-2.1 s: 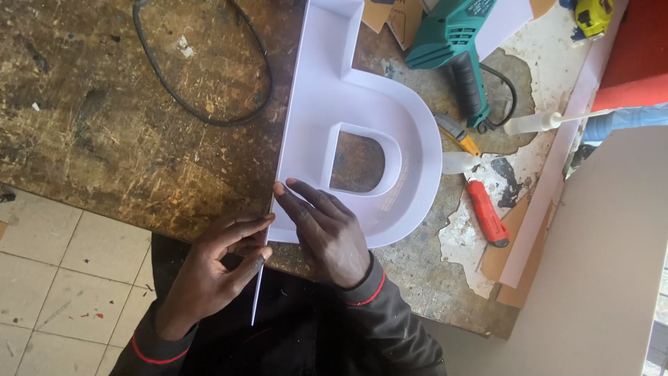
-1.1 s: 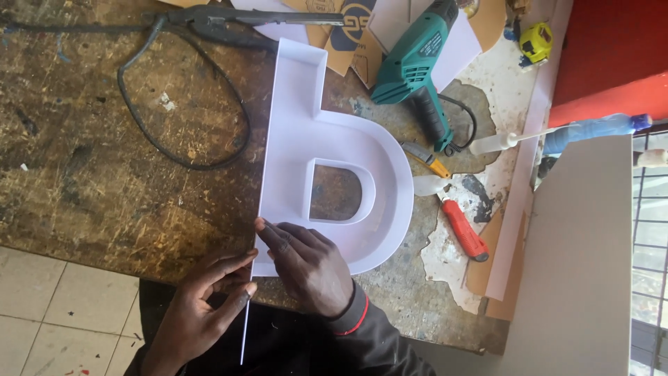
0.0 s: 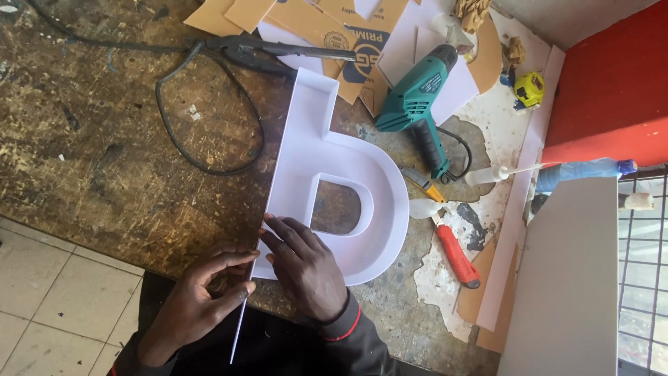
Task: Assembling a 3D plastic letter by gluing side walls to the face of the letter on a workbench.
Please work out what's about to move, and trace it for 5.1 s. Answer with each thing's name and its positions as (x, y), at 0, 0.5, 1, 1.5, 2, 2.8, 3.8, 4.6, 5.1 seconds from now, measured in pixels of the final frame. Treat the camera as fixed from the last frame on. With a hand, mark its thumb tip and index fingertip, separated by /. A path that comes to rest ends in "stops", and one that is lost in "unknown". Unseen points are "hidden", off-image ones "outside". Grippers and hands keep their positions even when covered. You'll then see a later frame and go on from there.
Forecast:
brown spray bottle with cream nozzle: hidden hidden hidden (34, 91) (34, 91) (201, 216) (331, 237) (267, 276) (290, 249)
right hand: (270, 253)/(261, 230) (269, 256)/(256, 226) (269, 257)/(260, 224) (266, 258)/(258, 225) (265, 261)/(256, 235) (217, 224)/(183, 189) (306, 234)/(305, 199) (267, 256)/(292, 279) (295, 236)/(309, 262)

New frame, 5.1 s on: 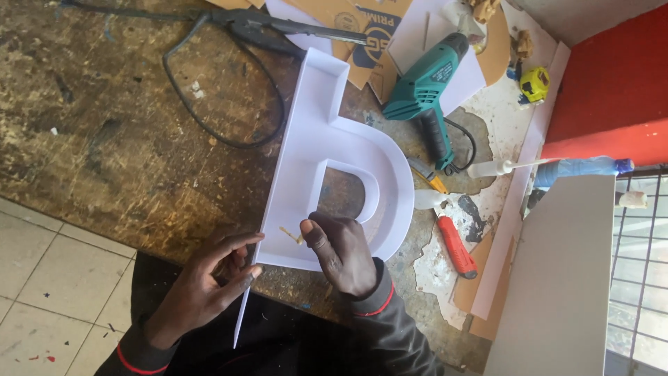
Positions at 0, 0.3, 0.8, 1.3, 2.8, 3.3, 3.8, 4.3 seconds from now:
brown spray bottle with cream nozzle: (305, 236) (312, 230) (336, 202) (338, 184) (345, 155) (354, 162) (332, 230) (301, 266)
left hand: (257, 273)/(265, 238) (256, 272)/(265, 239) (256, 272)/(264, 242) (256, 273)/(262, 242) (256, 273)/(263, 240) (255, 273)/(261, 240) (255, 272)/(261, 239) (253, 277)/(233, 219)
right hand: (306, 223)/(316, 249) (311, 220)/(324, 243) (343, 191)/(347, 215) (345, 170)/(341, 199) (355, 134)/(335, 178) (366, 150)/(346, 181) (334, 221)/(318, 234) (296, 246)/(303, 269)

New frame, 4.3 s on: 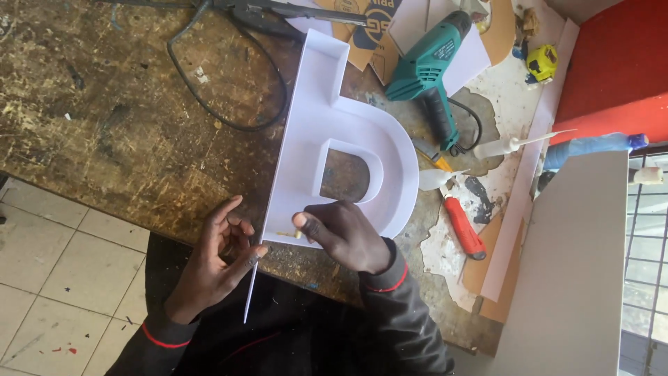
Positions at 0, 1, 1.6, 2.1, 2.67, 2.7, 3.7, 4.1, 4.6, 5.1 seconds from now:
white plastic letter P: (334, 128) (334, 130) (332, 131) (331, 130) (325, 124) (325, 123) (327, 125) (340, 128) (332, 127) (317, 142)
brown spray bottle with cream nozzle: (303, 232) (287, 242) (344, 219) (443, 229) (511, 178) (510, 177) (466, 144) (466, 152) stops
yellow utility knife: (435, 157) (435, 157) (435, 157) (435, 157) (435, 157) (435, 157) (435, 157) (436, 148) (544, 180) (347, 219)
left hand: (260, 254)/(239, 198) (266, 254)/(243, 206) (261, 255)/(252, 216) (263, 255)/(263, 214) (274, 256)/(269, 207) (275, 256)/(270, 205) (282, 258)/(278, 209) (309, 253)/(311, 214) (334, 248)/(342, 250) (220, 238)/(241, 239)
right hand: (298, 216)/(307, 243) (288, 230)/(301, 245) (327, 227)/(330, 212) (412, 228)/(425, 198) (506, 167)/(508, 166) (503, 166)/(507, 164) (465, 173)/(450, 152) (449, 175)/(446, 150) (517, 177)/(545, 172) (323, 221)/(349, 217)

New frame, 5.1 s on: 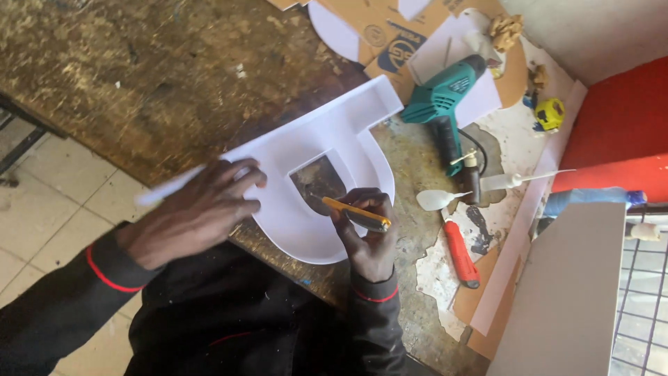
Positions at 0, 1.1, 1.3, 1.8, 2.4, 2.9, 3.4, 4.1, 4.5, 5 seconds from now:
white plastic letter P: (334, 143) (326, 145) (326, 145) (320, 145) (326, 145) (334, 138) (330, 134) (329, 129) (331, 126) (331, 122)
yellow utility knife: (353, 212) (330, 221) (331, 219) (360, 205) (398, 213) stops
left hand: (229, 213)/(249, 218) (206, 204)/(214, 207) (184, 174)/(191, 160) (200, 163)/(213, 154) (203, 155)/(211, 150) (210, 162)/(222, 158) (203, 162)/(221, 153) (211, 185)/(228, 178) (221, 194)/(235, 179) (223, 186)/(238, 177)
right hand: (330, 210)/(355, 210) (310, 223)/(329, 214) (313, 219)/(330, 215) (337, 203)/(358, 199) (420, 226)/(422, 191) (217, 172)/(228, 176) (222, 170)/(226, 176) (225, 182)/(234, 190) (234, 187)/(233, 190) (232, 190)/(239, 193)

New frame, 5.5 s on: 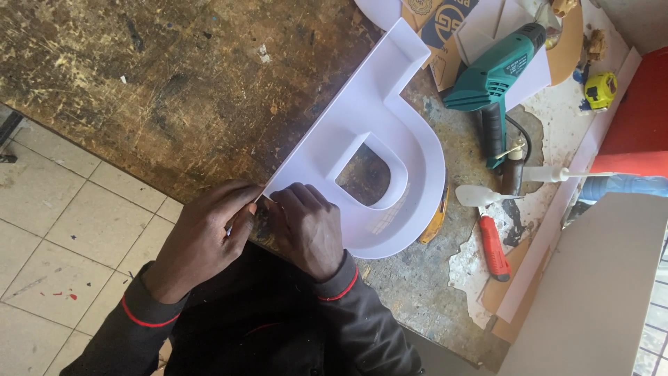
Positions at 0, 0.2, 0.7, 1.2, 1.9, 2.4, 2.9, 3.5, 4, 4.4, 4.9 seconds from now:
white plastic letter P: (376, 128) (377, 127) (377, 129) (383, 137) (386, 169) (385, 165) (388, 152) stops
left hand: (253, 203)/(269, 188) (261, 206)/(270, 190) (268, 197)/(263, 191) (261, 192)/(263, 182) (256, 132)/(260, 128) (256, 129)/(261, 129) (248, 126)/(261, 131) (244, 128)/(261, 126) (253, 131)/(265, 126) (254, 132)/(262, 128) (263, 133)/(262, 130)
right hand: (269, 203)/(274, 206) (267, 201)/(274, 204) (270, 206)/(272, 192) (362, 225)/(365, 205) (319, 227)/(319, 216) (262, 162)/(277, 161) (270, 147)/(273, 146) (267, 146)/(271, 152) (265, 146)/(270, 147) (262, 145)/(272, 143) (257, 149)/(267, 138)

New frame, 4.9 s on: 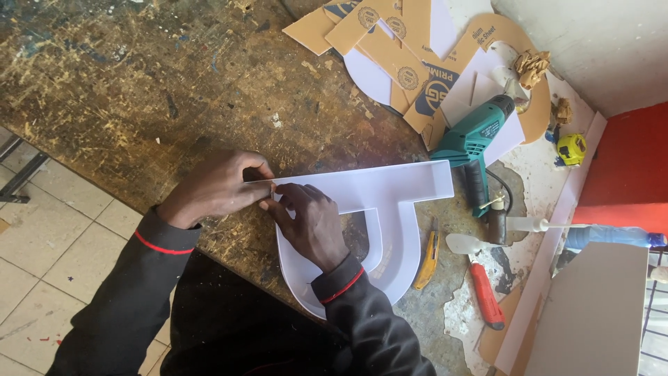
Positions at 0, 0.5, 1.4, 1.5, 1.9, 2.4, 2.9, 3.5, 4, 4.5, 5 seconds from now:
small translucent glue bottle: (463, 243) (463, 243) (461, 241) (482, 249) (371, 203) (329, 191) (326, 191) (325, 191) (325, 192) (314, 200) (418, 213)
left hand: (272, 186)/(271, 184) (269, 188)/(265, 185) (264, 191)/(266, 183) (266, 191)/(268, 179) (267, 194)/(266, 184) (273, 194)/(266, 182) (274, 200)/(264, 184) stops
right hand: (267, 200)/(275, 191) (416, 275)/(406, 263) (453, 240)/(471, 231) (471, 242)/(494, 231) (354, 207)/(376, 186) (312, 191)/(330, 181) (309, 193)/(325, 182) (309, 194)/(324, 182) (310, 194)/(325, 184) (300, 205)/(313, 193) (401, 219)/(428, 212)

